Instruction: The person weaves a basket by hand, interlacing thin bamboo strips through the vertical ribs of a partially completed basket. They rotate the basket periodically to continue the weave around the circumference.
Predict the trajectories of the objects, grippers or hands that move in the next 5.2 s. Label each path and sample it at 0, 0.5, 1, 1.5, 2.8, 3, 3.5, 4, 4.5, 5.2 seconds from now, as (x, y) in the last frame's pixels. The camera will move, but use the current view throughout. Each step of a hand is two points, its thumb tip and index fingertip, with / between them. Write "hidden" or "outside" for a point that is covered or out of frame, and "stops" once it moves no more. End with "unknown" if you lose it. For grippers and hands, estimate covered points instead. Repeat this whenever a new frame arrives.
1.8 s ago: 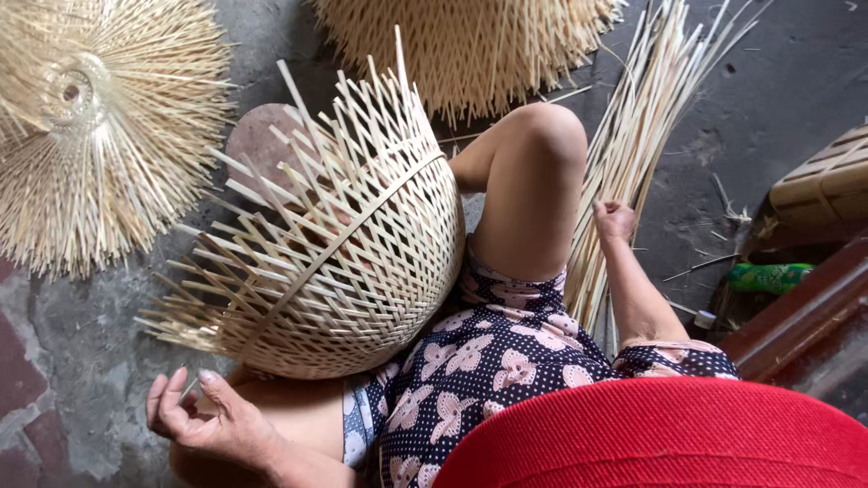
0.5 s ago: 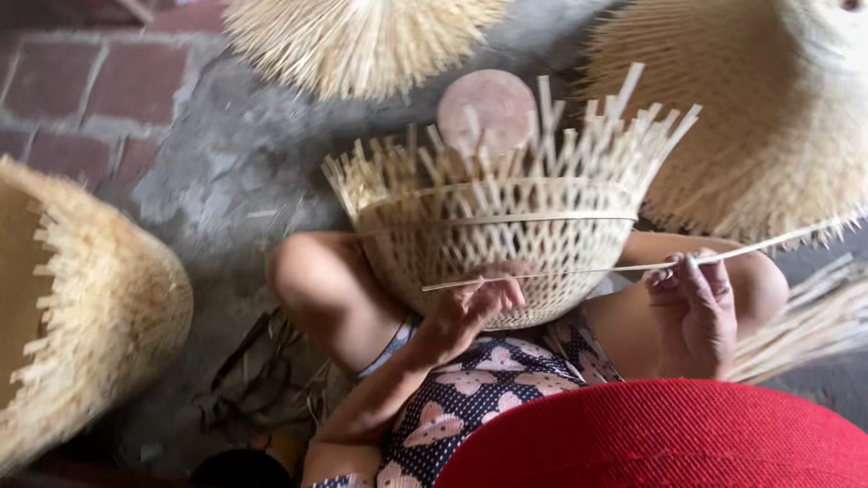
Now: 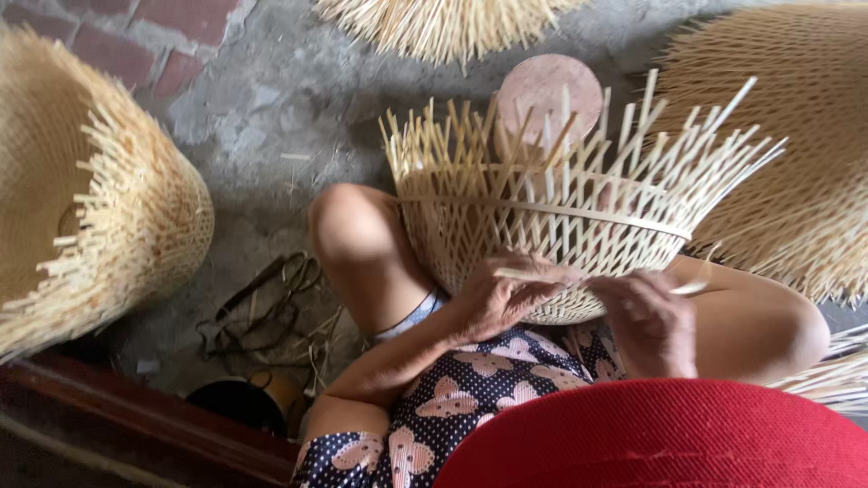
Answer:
partially woven open-lattice bamboo basket: (542, 224) (561, 221) (561, 217) (542, 207) (566, 225) (559, 210) stops
left hand: (557, 288)/(568, 280) (494, 192)/(495, 177) (477, 198)/(474, 191) (476, 211)/(468, 210) (514, 216)/(515, 206) (478, 220)/(478, 209) (538, 175)/(529, 151) (532, 168)/(522, 149) (548, 177)/(537, 177) (530, 178)/(529, 151)
right hand: (611, 293)/(612, 274) (663, 272)/(667, 255) (638, 246)/(636, 233) (622, 252)/(615, 241) (531, 231)/(540, 189) (506, 246)/(499, 232) (593, 209)/(596, 200) (578, 193)/(580, 185) (577, 187)/(578, 185) (557, 174)/(568, 173)

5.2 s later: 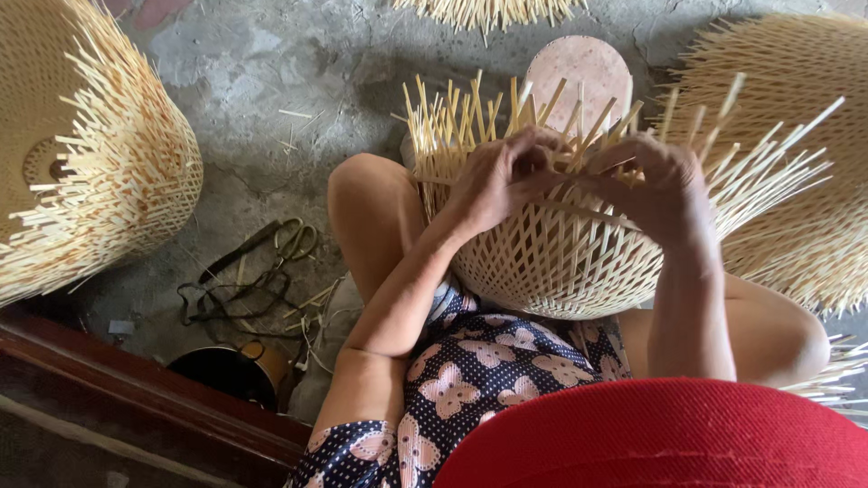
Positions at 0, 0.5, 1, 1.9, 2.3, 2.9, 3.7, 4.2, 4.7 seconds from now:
left hand: (551, 175)/(556, 148) (536, 181)/(536, 170) (507, 167)/(508, 151) (517, 179)/(506, 156) (512, 182)/(502, 167) (540, 182)/(539, 146) (543, 180)/(540, 163) (533, 176)/(528, 171) (519, 182)/(514, 167)
right hand: (584, 175)/(594, 175) (539, 173)/(559, 168) (561, 148)/(576, 157) (568, 171)/(577, 161) (564, 172)/(581, 154) (565, 168)/(582, 160) (565, 174)/(580, 174) (553, 173)/(555, 161) (532, 176)/(547, 161)

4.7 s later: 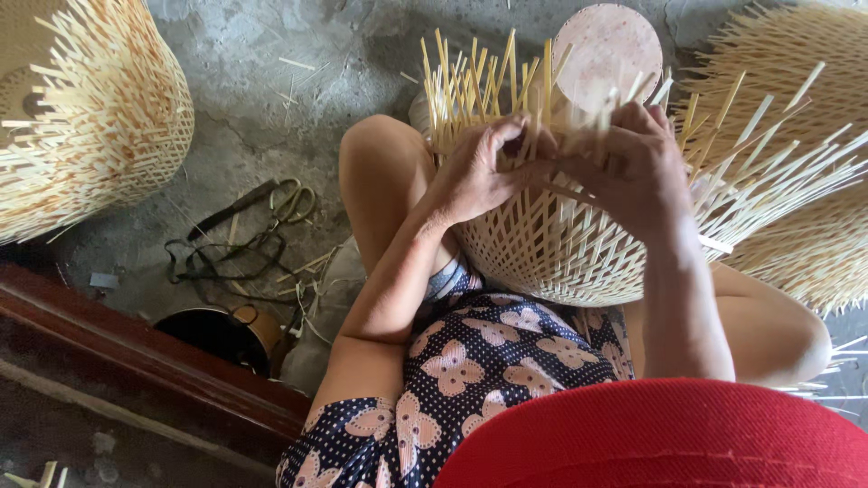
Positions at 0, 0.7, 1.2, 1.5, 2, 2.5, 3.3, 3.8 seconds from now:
left hand: (545, 171)/(543, 156) (566, 164)/(567, 152) (563, 171)/(565, 148) (550, 179)/(548, 162) (550, 179)/(549, 158) (548, 164)/(538, 150) (533, 161)/(526, 153) (510, 136)/(504, 122)
right hand: (559, 166)/(576, 152) (570, 185)/(581, 160) (569, 161)/(598, 151) (566, 180)/(586, 162) (559, 164)/(582, 161) (564, 177)/(595, 176) (548, 169)/(587, 170) (621, 172)/(660, 138)

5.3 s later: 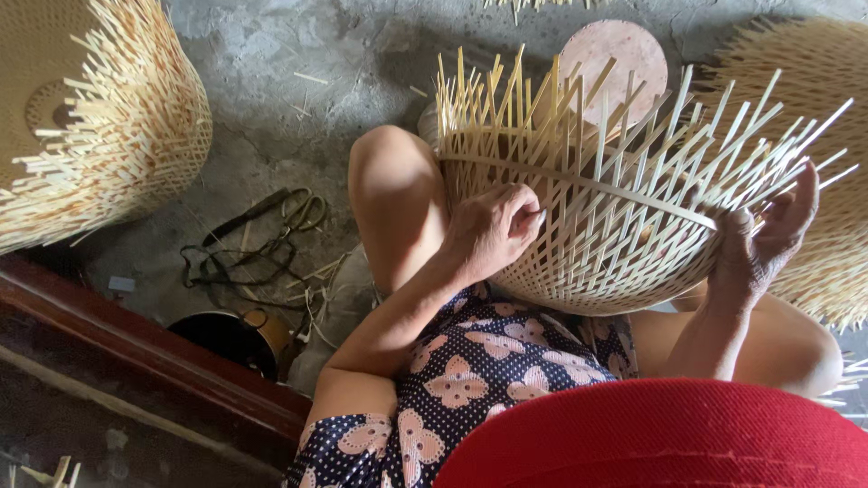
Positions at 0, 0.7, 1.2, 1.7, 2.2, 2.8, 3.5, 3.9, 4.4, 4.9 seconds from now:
partially woven open-lattice bamboo basket: (586, 206) (579, 209) (579, 210) (581, 207) (594, 215) (599, 217) (592, 224) (578, 211) (580, 236) (576, 239)
left hand: (535, 215)/(527, 211) (528, 207)/(521, 206) (530, 210)/(522, 210) (543, 191)/(544, 181) (565, 159)/(572, 136) (579, 149)/(575, 145) (476, 147)/(445, 112) (434, 139)/(419, 122) (464, 149)/(470, 132) (421, 126)/(429, 114)
right hand: (734, 211)/(802, 178) (729, 211)/(796, 175) (732, 209)/(797, 174) (729, 205)/(795, 173) (738, 221)/(793, 184) (739, 226)/(796, 191) (711, 233)/(783, 200) (718, 233)/(782, 202) (735, 245)/(780, 216) (747, 259)/(761, 235)

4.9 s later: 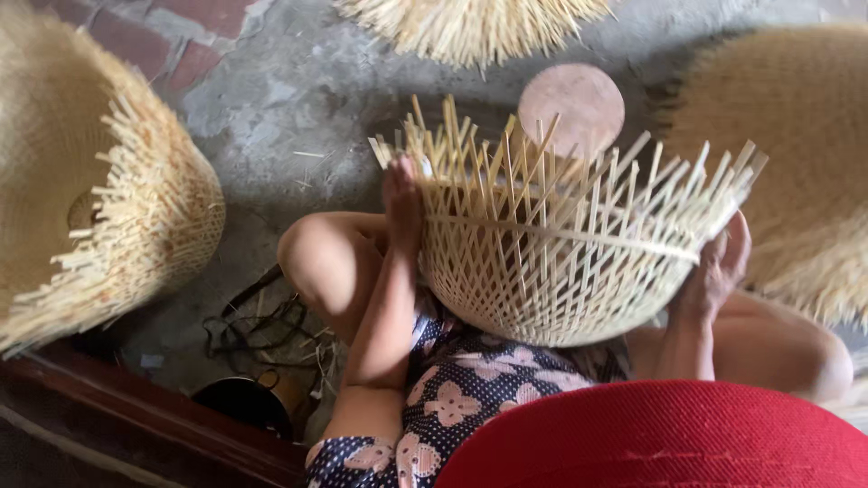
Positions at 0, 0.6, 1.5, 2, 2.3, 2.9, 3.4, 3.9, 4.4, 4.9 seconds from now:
partially woven open-lattice bamboo basket: (556, 241) (561, 233) (563, 238) (565, 234) (567, 234) (552, 234) (550, 234) (543, 226) (539, 232) (537, 219)
left hand: (397, 164)/(404, 152) (430, 169)/(414, 149) (577, 205)/(572, 194) (574, 200)/(572, 192) (567, 200)/(568, 191) (548, 194)/(536, 150) (548, 207)/(539, 202) (539, 202)/(537, 188) (524, 220)/(521, 206) (503, 176)/(503, 165)
right hand: (719, 233)/(734, 207) (728, 224)/(740, 209) (600, 218)/(609, 207) (593, 211)/(598, 203) (588, 206)/(592, 195) (604, 231)/(613, 230) (576, 209)/(584, 201) (573, 213)/(587, 202) (534, 209)/(542, 180) (536, 200)/(543, 192)

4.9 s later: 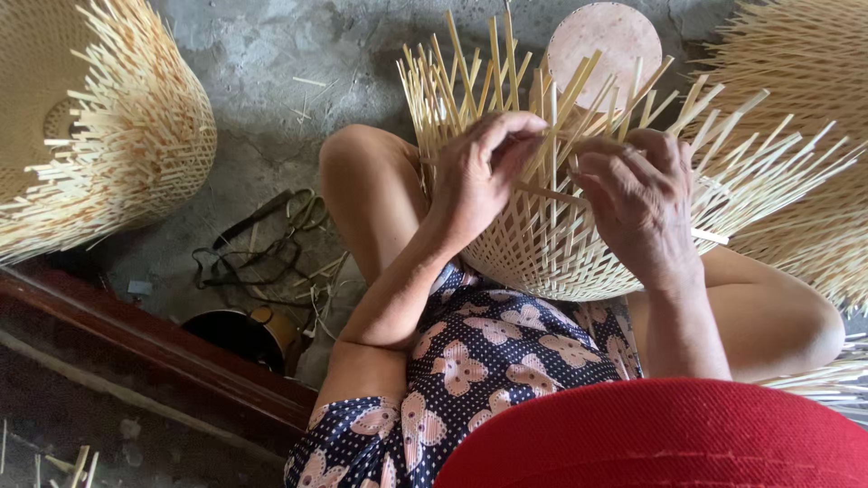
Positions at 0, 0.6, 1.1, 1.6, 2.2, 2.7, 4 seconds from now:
left hand: (539, 143)/(541, 130) (535, 167)/(540, 140) (538, 176)/(534, 162) (556, 188)/(556, 168) (548, 191)/(538, 185) (541, 181)/(535, 166) (485, 178)/(450, 133)
right hand: (570, 173)/(581, 164) (553, 175)/(562, 172) (567, 183)/(575, 170) (570, 190)/(574, 173) (574, 172)/(593, 117) (559, 178)/(582, 171) (743, 214)/(789, 205)

